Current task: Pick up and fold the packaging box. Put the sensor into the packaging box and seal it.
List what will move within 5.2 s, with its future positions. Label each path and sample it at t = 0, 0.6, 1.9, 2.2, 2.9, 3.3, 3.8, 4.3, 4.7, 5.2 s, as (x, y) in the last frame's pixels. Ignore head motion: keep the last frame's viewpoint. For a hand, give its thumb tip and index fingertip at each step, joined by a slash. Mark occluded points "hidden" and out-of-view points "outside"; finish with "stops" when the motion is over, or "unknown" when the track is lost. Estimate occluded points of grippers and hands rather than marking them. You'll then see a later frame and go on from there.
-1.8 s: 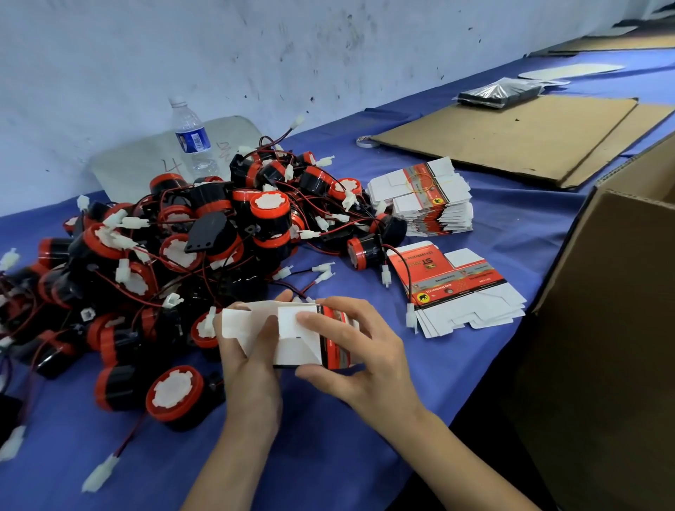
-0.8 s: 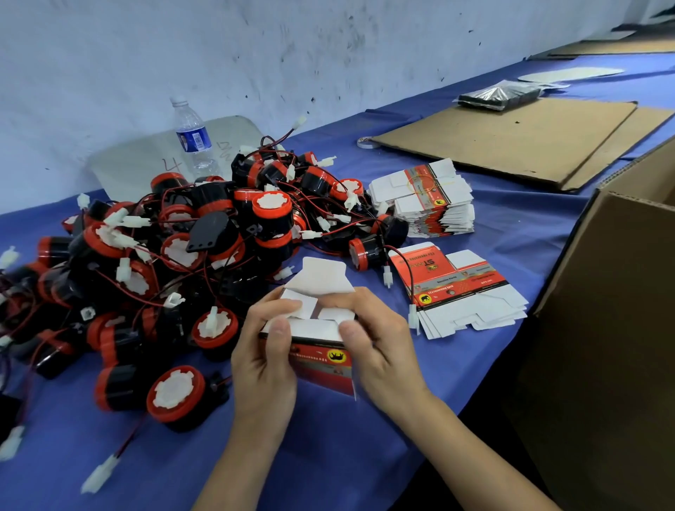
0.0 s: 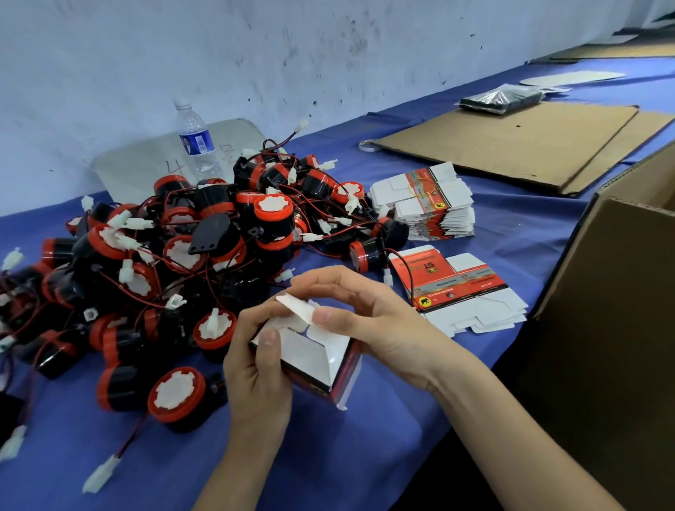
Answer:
red and white packaging box: (314, 353) (314, 341) (325, 307) (336, 306) (356, 303) (338, 322) (326, 315) (335, 316) stops
red and black wired sensor: (182, 398) (182, 398) (182, 398) (182, 398) (227, 225) (308, 260) (322, 324) (311, 326) stops
left hand: (269, 320)/(293, 304) (325, 335)/(278, 281) (336, 332)/(285, 276) unknown
right hand: (309, 312)/(290, 286) (295, 325)/(290, 274) (347, 331)/(258, 312) (201, 386)/(160, 327) (207, 277)/(215, 231) (315, 286)/(327, 234) (331, 329)/(312, 309) (415, 195)/(411, 188) (399, 260)/(392, 269) (348, 298)/(364, 316)

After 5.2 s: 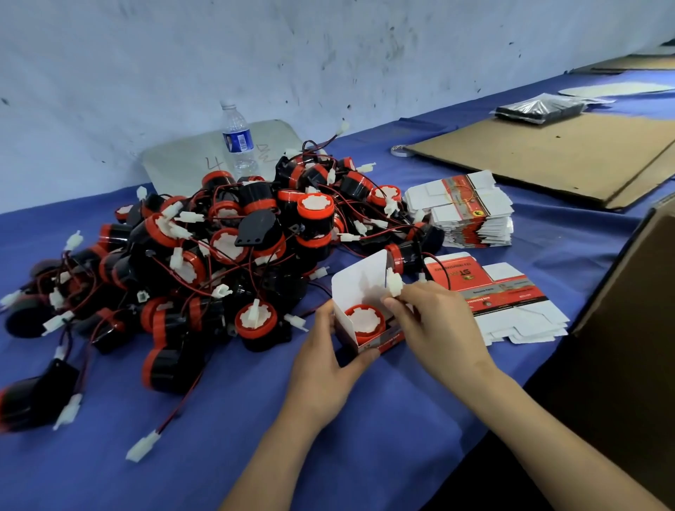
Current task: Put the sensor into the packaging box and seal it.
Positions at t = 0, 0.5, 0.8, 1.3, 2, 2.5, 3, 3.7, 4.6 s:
red and white packaging box: (369, 314) (367, 311) (366, 313) (371, 297) (376, 307) (378, 305) (362, 302) (357, 302) (374, 343)
left hand: (377, 350)/(354, 304) (384, 347)/(359, 298) (385, 346)/(354, 290) (364, 350)/(378, 298) (361, 338)/(366, 292) (371, 338)/(376, 281) (380, 347)/(382, 292) (370, 353)/(373, 317) (386, 347)/(376, 336)
right hand: (387, 298)/(404, 317) (358, 294)/(377, 312) (381, 293)/(392, 305) (374, 311)/(381, 309) (400, 295)/(409, 303) (395, 293)/(393, 289) (375, 325)/(373, 314) (377, 339)/(363, 325) (363, 309)/(347, 295)

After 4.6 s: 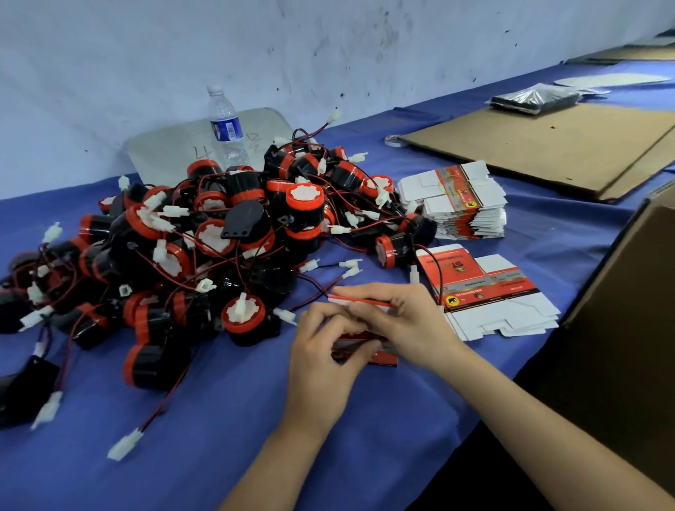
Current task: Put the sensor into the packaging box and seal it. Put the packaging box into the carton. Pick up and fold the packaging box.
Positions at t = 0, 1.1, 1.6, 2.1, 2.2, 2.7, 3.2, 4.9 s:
red and white packaging box: (364, 337) (358, 327) (380, 324) (382, 335) (389, 330) outside hidden hidden
red and white packaging box: (486, 289) (486, 289) (486, 289) (486, 289) (486, 289) (486, 289) (469, 289) (365, 310)
left hand: (376, 341)/(366, 330) (328, 321)/(332, 327) (381, 348)/(359, 293) (397, 363)/(363, 320) (396, 356)/(363, 304) (362, 335)/(358, 299) (357, 334)/(360, 303) unknown
right hand: (353, 303)/(336, 289) (365, 336)/(330, 306) (396, 310)/(384, 299) (380, 359)/(384, 316) (388, 347)/(393, 307) outside (451, 320)/(473, 272) (372, 315)/(380, 289)

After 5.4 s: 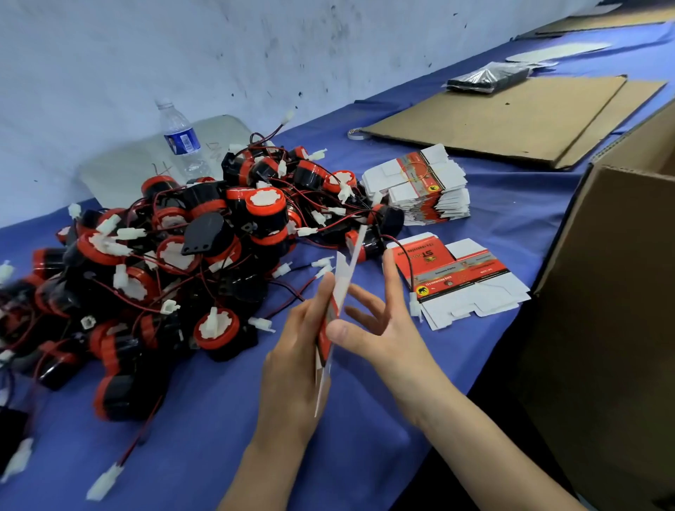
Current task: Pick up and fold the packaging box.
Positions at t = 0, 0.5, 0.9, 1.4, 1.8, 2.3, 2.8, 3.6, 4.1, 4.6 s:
red and white packaging box: (333, 316) (353, 299) (377, 293) (343, 289) (314, 302) (325, 323) (336, 325) (341, 327) (338, 342) (345, 364)
right hand: (326, 345)/(382, 242) (345, 305)/(393, 243) (386, 281)/(403, 246) (367, 282)/(359, 265) (359, 313)/(369, 313) (382, 309)/(347, 283) (369, 314)/(374, 273) (363, 310)/(356, 306) (383, 258)/(345, 264) (352, 300)/(334, 294)

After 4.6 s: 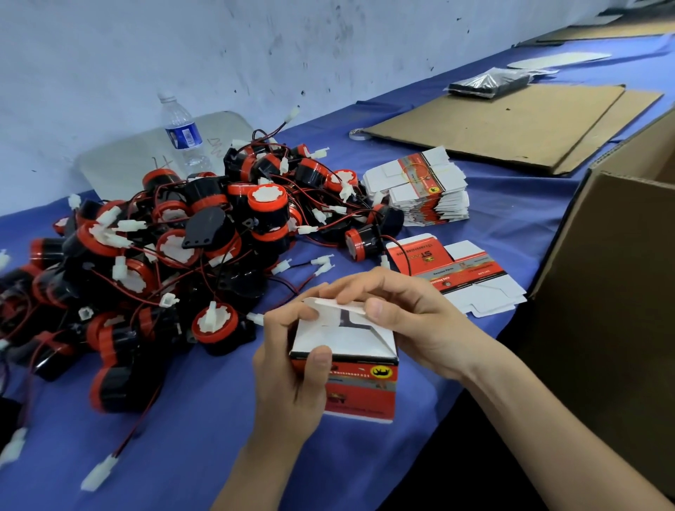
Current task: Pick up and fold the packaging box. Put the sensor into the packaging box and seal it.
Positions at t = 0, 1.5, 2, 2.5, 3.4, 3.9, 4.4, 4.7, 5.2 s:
red and white packaging box: (346, 358) (316, 316) (328, 312) (326, 306) (328, 301) (332, 306) (337, 310) (335, 308) (328, 306)
red and black wired sensor: (219, 328) (229, 323) (262, 314) (323, 313) (321, 320) (332, 326) (324, 318) stops
left hand: (321, 337)/(318, 310) (254, 327)/(207, 283) (291, 317)/(223, 273) (348, 332)/(264, 262) (345, 346)/(287, 270) (364, 343)/(340, 297) (359, 339)/(337, 342) (361, 335)/(331, 345) (363, 333)/(340, 292)
right hand: (353, 296)/(336, 290) (317, 386)/(288, 334) (338, 308)/(328, 290) (301, 348)/(306, 279) (315, 339)/(325, 326) (355, 329)/(333, 315) (373, 287)/(352, 286) (356, 278)/(356, 282) (352, 296)/(346, 272)

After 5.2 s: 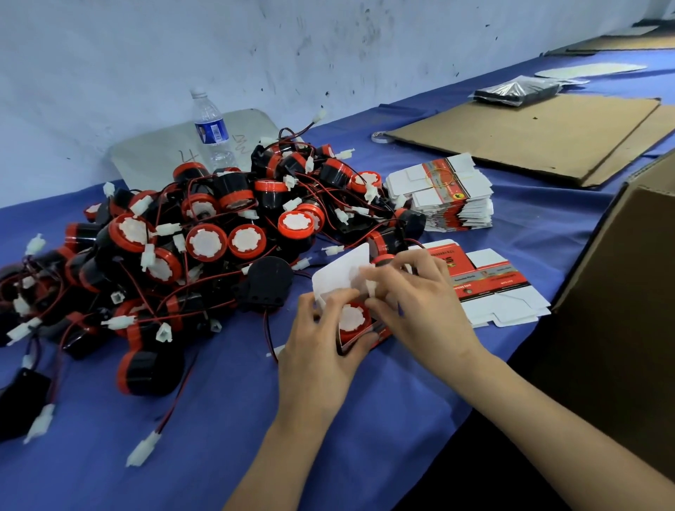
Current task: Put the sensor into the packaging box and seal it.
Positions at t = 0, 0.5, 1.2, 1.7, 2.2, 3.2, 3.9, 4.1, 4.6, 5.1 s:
red and white packaging box: (350, 306) (347, 303) (357, 298) (356, 298) (355, 302) (366, 320) (349, 321) (350, 319) (370, 323) (369, 330)
left hand: (384, 335)/(363, 292) (380, 331)/(327, 264) (359, 329)/(345, 289) (355, 331)/(348, 304) (359, 331)/(368, 297) (358, 327)/(367, 307) (352, 326)/(344, 315) (348, 326)/(341, 333) (380, 354)/(363, 295) (362, 347)/(353, 296)
right hand: (374, 297)/(369, 273) (362, 312)/(372, 319) (367, 306)/(376, 320) (366, 313)/(373, 320) (386, 300)/(388, 313) (356, 289)/(342, 280) (360, 323)/(336, 304) (367, 330)/(336, 306) (379, 321)/(369, 294) (365, 357)/(364, 306)

